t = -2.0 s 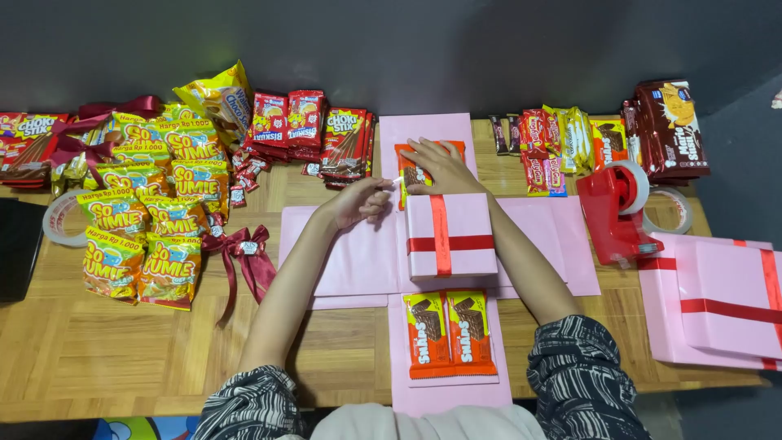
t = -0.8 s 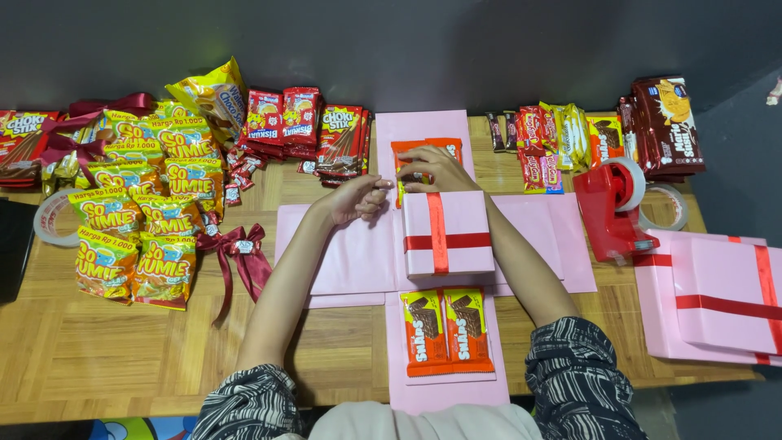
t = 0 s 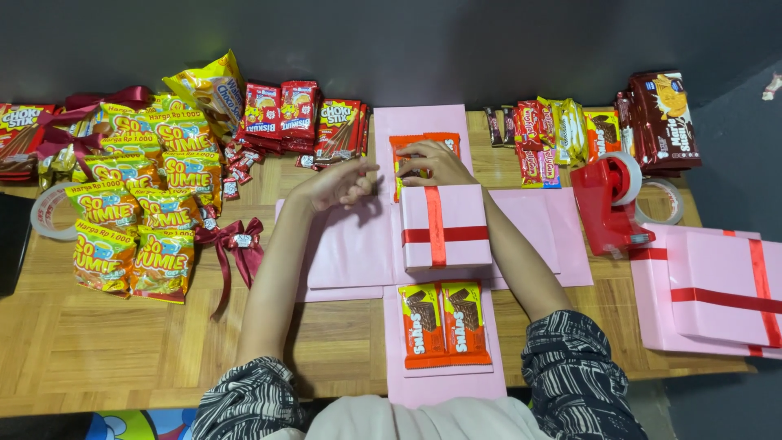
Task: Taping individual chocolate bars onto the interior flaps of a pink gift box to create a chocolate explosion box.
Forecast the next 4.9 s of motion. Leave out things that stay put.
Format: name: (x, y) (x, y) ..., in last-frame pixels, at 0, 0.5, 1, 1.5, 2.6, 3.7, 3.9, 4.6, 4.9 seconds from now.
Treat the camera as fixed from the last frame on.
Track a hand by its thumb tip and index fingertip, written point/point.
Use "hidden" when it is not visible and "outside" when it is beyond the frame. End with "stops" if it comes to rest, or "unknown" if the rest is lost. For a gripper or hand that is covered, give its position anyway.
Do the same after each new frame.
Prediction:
left hand: (366, 158)/(381, 168) (385, 183)/(389, 178) (386, 183)/(389, 182) (389, 182)/(390, 182) (391, 186)/(389, 192) (392, 185)/(396, 178) (408, 169)/(409, 144) (423, 167)/(419, 141) (422, 163)/(419, 141)
right hand: (401, 184)/(398, 175) (399, 185)/(397, 176) (400, 185)/(398, 176) (400, 185)/(397, 176) (408, 171)/(402, 159) (431, 145)/(424, 139) (437, 140)/(430, 134) (423, 154)/(426, 138) (426, 151)/(429, 139)

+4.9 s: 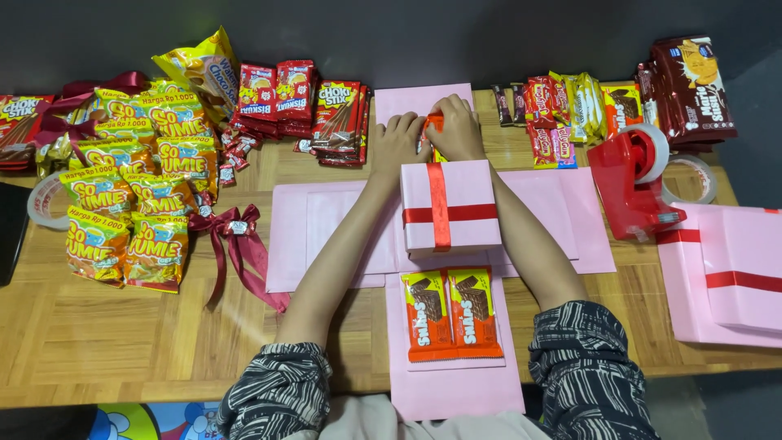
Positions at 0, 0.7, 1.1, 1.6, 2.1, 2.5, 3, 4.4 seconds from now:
red Choki Stix packet: (335, 115) (335, 115) (335, 115) (335, 115) (342, 114) (349, 115) (406, 91) (549, 215)
left hand: (428, 141)/(425, 118) (426, 132)/(418, 101) (421, 172)/(423, 133) (418, 173)/(420, 134) (372, 146)/(347, 117) (370, 137)/(353, 116) (393, 122)/(402, 96) (544, 295)/(527, 242)
right hand: (432, 128)/(434, 115) (435, 117)/(435, 92) (456, 173)/(451, 136) (459, 175)/(449, 143) (469, 163)/(468, 132) (469, 164)/(465, 137) (506, 146)/(495, 137) (513, 220)/(503, 215)

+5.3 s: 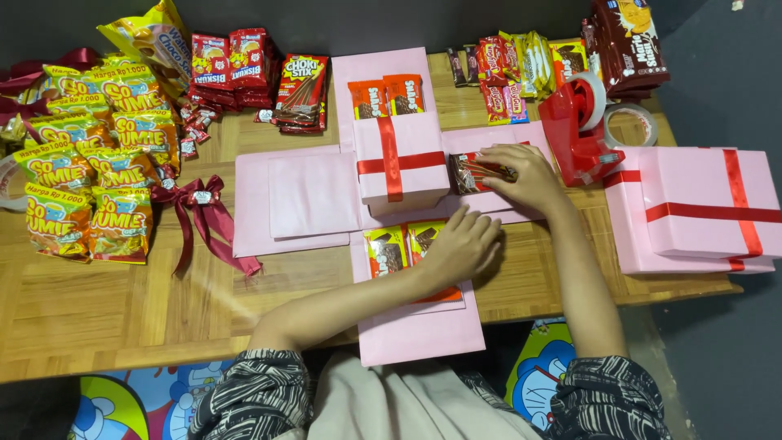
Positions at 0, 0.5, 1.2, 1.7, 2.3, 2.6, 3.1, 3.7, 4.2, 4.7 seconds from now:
red Choki Stix packet: (494, 170) (481, 146) stops
red Choki Stix packet: (301, 89) (301, 89) (301, 89) (301, 89) (301, 87) (300, 85) (344, 41) (516, 192) (492, 186) (489, 186)
left hand: (499, 245)/(499, 220) (495, 249)/(494, 238) (506, 245)/(508, 234) (305, 87)/(307, 74) (311, 110)/(301, 88) (294, 111)/(297, 84) (321, 80)/(331, 51) (491, 208)/(507, 195) (498, 260)/(492, 210) (493, 258)/(485, 209)
right hand: (482, 183)/(478, 159) (467, 167)/(456, 145) (468, 164)/(470, 131) (498, 150)/(509, 113) (487, 153)/(493, 125) (486, 155)/(489, 129) (494, 151)/(511, 115) (502, 201)/(497, 186) (491, 216)/(472, 181) (496, 197)/(492, 179)

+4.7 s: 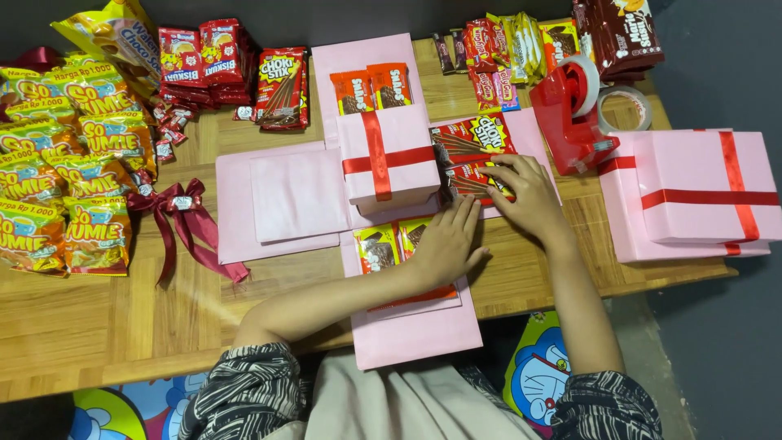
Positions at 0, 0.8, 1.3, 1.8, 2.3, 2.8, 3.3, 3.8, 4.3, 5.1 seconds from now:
right hand: (488, 191)/(483, 172) (457, 156)/(441, 130) (456, 157)/(442, 135) (486, 147)/(478, 128) (466, 166)/(460, 152) (457, 169)/(445, 157) (485, 149)/(474, 138) (627, 125)/(621, 118) (609, 135)/(608, 139) (608, 131)/(612, 141)

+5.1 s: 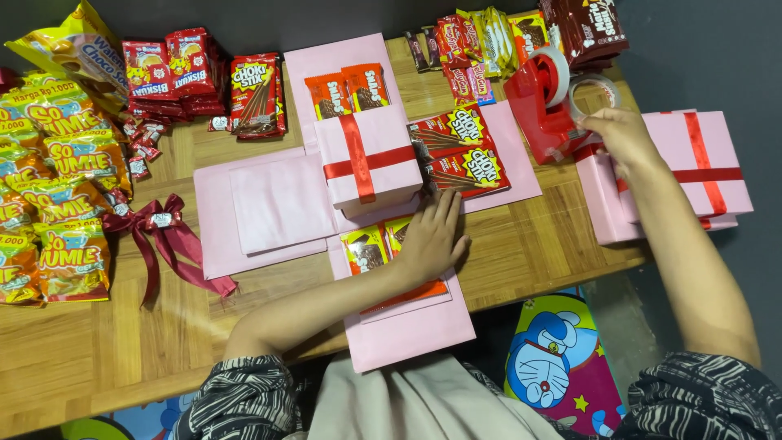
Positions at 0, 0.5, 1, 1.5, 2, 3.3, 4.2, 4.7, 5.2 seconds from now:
strip of clear tape: (577, 121) (580, 136) (577, 139) (575, 143) (575, 142) (482, 179) (458, 202) (461, 120) (440, 138)
left hand: (470, 236)/(459, 192) (470, 236)/(457, 193) (470, 235)/(458, 193) (470, 236)/(458, 193) (470, 235)/(457, 193) (470, 220)/(468, 212) (449, 223)/(443, 166) (468, 237)/(478, 215) (469, 232)/(464, 199)
right hand: (578, 119)/(583, 129) (587, 141)/(585, 145) (582, 143)/(581, 145) (580, 147)/(585, 151) (580, 144)/(583, 148) (502, 179)/(489, 169) (462, 207)/(468, 202) (462, 132)/(453, 109) (445, 155)/(434, 123)

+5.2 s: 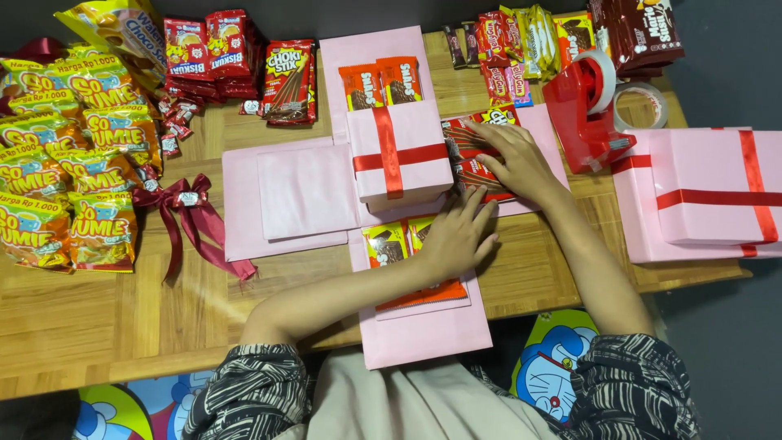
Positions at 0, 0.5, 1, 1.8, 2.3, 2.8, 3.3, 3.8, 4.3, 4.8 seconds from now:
left hand: (495, 238)/(493, 204) (492, 239)/(491, 205) (493, 239)/(492, 205) (494, 239)/(493, 204) (493, 239)/(493, 204) (495, 241)/(492, 207) (493, 239)/(486, 208) (491, 238)/(485, 203) (488, 240)/(491, 197) (481, 202)/(499, 185)
right hand: (477, 157)/(469, 123) (485, 144)/(486, 143) (487, 143)/(487, 143) (480, 151)/(482, 148) (480, 155)/(482, 148) (486, 152)/(491, 126) (473, 162)/(464, 139) (471, 165)/(465, 142) (535, 172)/(539, 172) (553, 174)/(541, 158)

